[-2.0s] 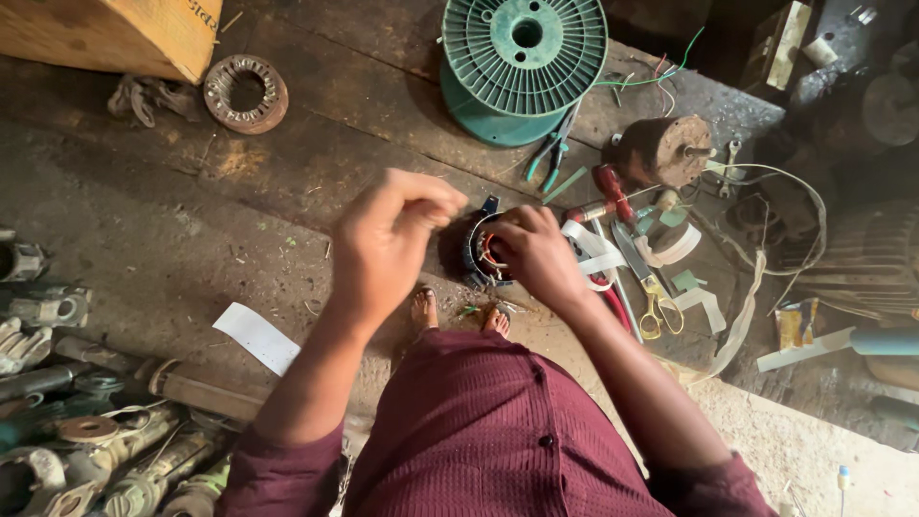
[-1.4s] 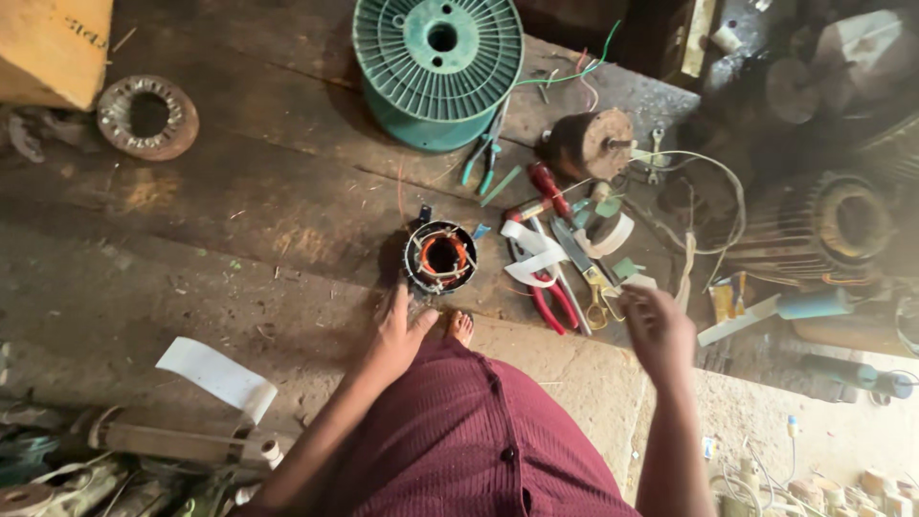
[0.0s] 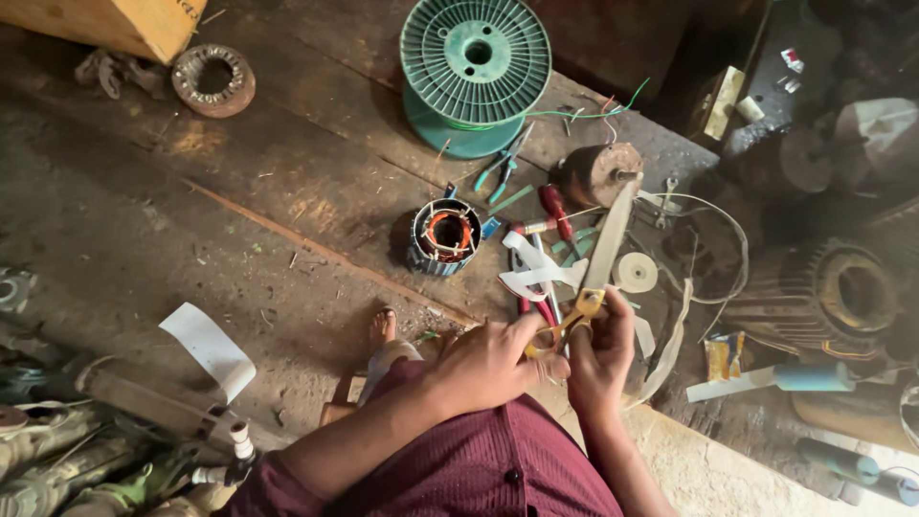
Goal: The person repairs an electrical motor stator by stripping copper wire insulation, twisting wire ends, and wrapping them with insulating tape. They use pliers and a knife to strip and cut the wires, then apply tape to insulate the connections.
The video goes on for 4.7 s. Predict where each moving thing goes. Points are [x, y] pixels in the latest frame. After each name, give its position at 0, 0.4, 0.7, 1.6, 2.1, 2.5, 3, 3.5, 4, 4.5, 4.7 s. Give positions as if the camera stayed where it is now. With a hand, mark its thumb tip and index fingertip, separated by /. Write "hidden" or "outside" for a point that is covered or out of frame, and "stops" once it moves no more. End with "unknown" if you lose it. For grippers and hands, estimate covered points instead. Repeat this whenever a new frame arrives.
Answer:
brass-handled scissors: [589, 299] [564, 320] [569, 307] [472, 303] [441, 306] [460, 297] [447, 290] [443, 294] [442, 305] [443, 303] [455, 293]
left hand: [563, 365]/[542, 330] [536, 331]/[522, 336] [546, 327]/[536, 332] [405, 277]/[402, 276] [386, 286]/[389, 282] [399, 298]/[400, 292] [392, 297]/[397, 286] [387, 301]/[397, 292] [392, 300]/[397, 291] [407, 302]/[399, 304] [419, 307]/[414, 305]
right hand: [578, 327]/[599, 289] [590, 351]/[599, 289] [557, 342]/[582, 295] [473, 316]/[475, 292] [435, 319]/[437, 293] [457, 316]/[457, 281] [451, 313]/[460, 303] [445, 313]/[453, 299] [449, 324]/[450, 302] [458, 321]/[450, 294] [454, 313]/[463, 305]

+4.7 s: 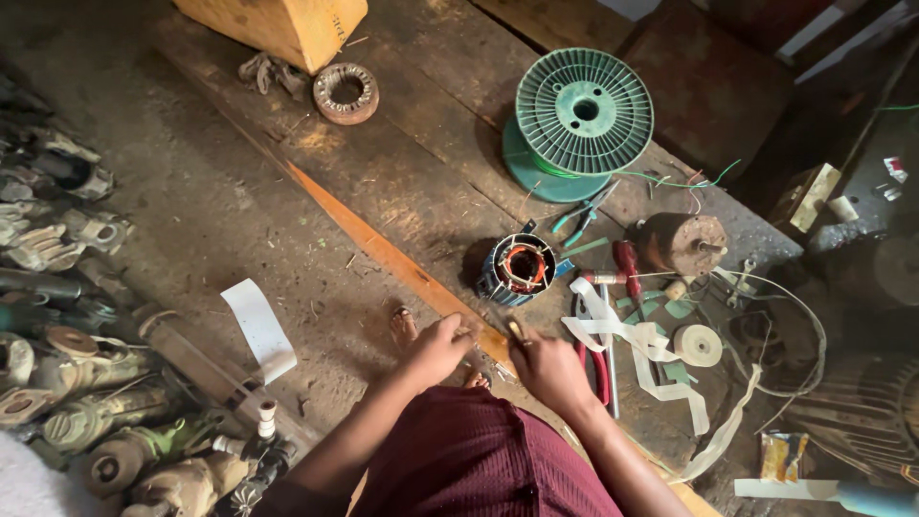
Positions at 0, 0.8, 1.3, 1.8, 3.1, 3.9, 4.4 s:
brass-handled scissors: [513, 327] [497, 337] [509, 327] [518, 318] [495, 343] [490, 339] [513, 331]
left hand: [478, 331]/[473, 328] [456, 325]/[462, 317] [456, 325]/[466, 314] [456, 330]/[468, 314] [456, 327]/[455, 322] [457, 322]/[458, 318] [456, 320]/[463, 310]
right hand: [510, 346]/[519, 341] [506, 360]/[505, 328] [523, 350]/[517, 311] [522, 349]/[523, 311] [498, 360]/[493, 324] [500, 357]/[492, 320] [510, 344]/[509, 310]

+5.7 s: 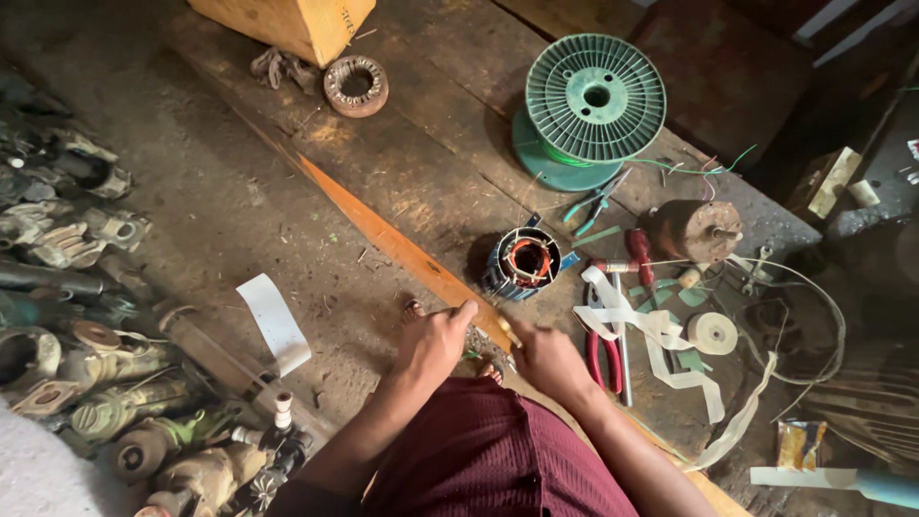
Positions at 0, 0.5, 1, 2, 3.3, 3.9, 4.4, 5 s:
left hand: [460, 318]/[470, 304] [460, 317]/[461, 319] [463, 319]/[462, 316] [455, 326]/[462, 316] [460, 319]/[460, 320] [449, 326]/[459, 315] [459, 329]/[465, 331] [450, 325]/[454, 320]
right hand: [518, 349]/[504, 310] [497, 355]/[506, 356] [512, 341]/[505, 300] [514, 344]/[514, 303] [504, 352]/[496, 321] [504, 353]/[495, 314] [516, 340]/[515, 301] [508, 348]/[500, 320]

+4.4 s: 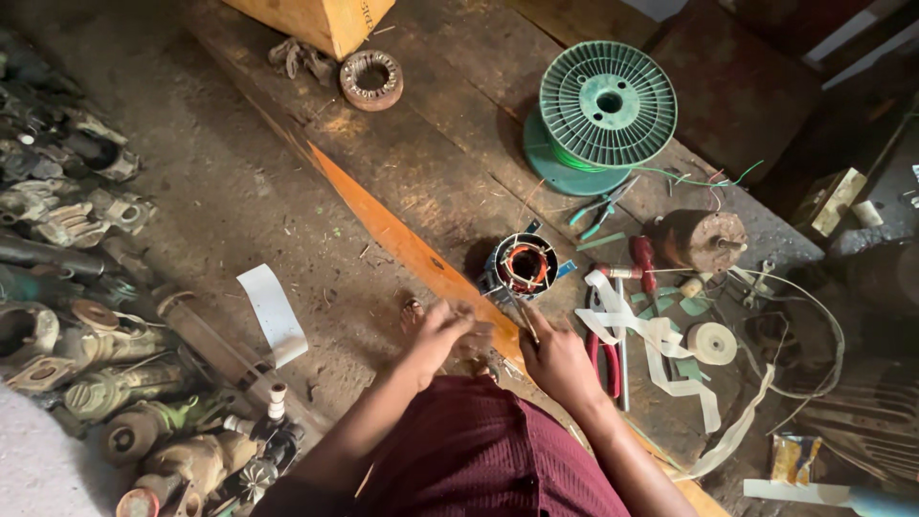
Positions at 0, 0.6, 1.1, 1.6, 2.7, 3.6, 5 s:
brass-handled scissors: [526, 320] [506, 329] [527, 324] [546, 325] [519, 314] stops
left hand: [464, 324]/[471, 326] [457, 319]/[461, 315] [488, 328]/[487, 301] [479, 298]/[485, 296] [480, 319]/[478, 315] [462, 298]/[466, 295] [457, 303]/[468, 284]
right hand: [522, 337]/[522, 298] [513, 345]/[506, 317] [519, 341]/[522, 307] [539, 336]/[543, 298] [520, 334]/[520, 299] [516, 325]/[521, 292] [512, 325]/[512, 290]

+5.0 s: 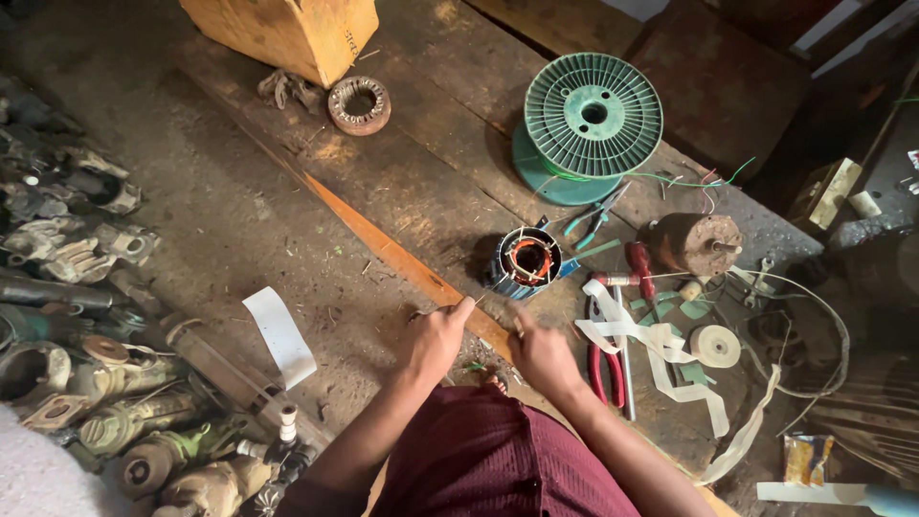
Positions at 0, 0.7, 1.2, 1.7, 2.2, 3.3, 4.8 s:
brass-handled scissors: [514, 320] [499, 329] [582, 371] [599, 381] [589, 360] [618, 364] [601, 377]
small blue motor stator with copper windings: [526, 263] [526, 263] [526, 263] [535, 253] [554, 242] [565, 243] [565, 243]
left hand: [456, 315]/[465, 296] [465, 313]/[463, 308] [472, 276]/[486, 219] [474, 276]/[513, 213] [518, 230]/[571, 222] [515, 338]/[513, 330] [546, 327]/[553, 323]
right hand: [511, 334]/[510, 299] [505, 351]/[501, 318] [575, 389]/[573, 355] [586, 394]/[592, 365] [574, 367]/[587, 337] [601, 375]/[605, 357] [588, 395]/[595, 378]

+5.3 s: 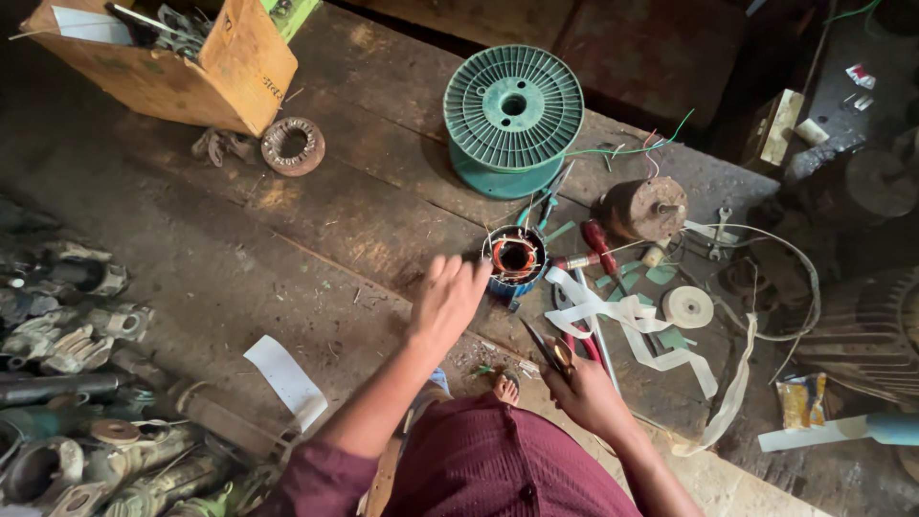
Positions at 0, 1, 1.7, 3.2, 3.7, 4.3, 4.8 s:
brass-handled scissors: [551, 352] [513, 313] [515, 309] [499, 327] [512, 314] [494, 315] [504, 312]
left hand: [473, 284]/[481, 263] [452, 315]/[456, 309] [460, 311]/[463, 307] [452, 308]/[451, 298] [446, 314]/[445, 316] [438, 318]/[450, 313] [466, 312]/[468, 311]
right hand: [542, 371]/[544, 359] [510, 335]/[506, 299] [515, 334]/[514, 291] [504, 341]/[498, 299] [509, 342]/[508, 300] [504, 334]/[500, 294] [501, 330]/[496, 291]

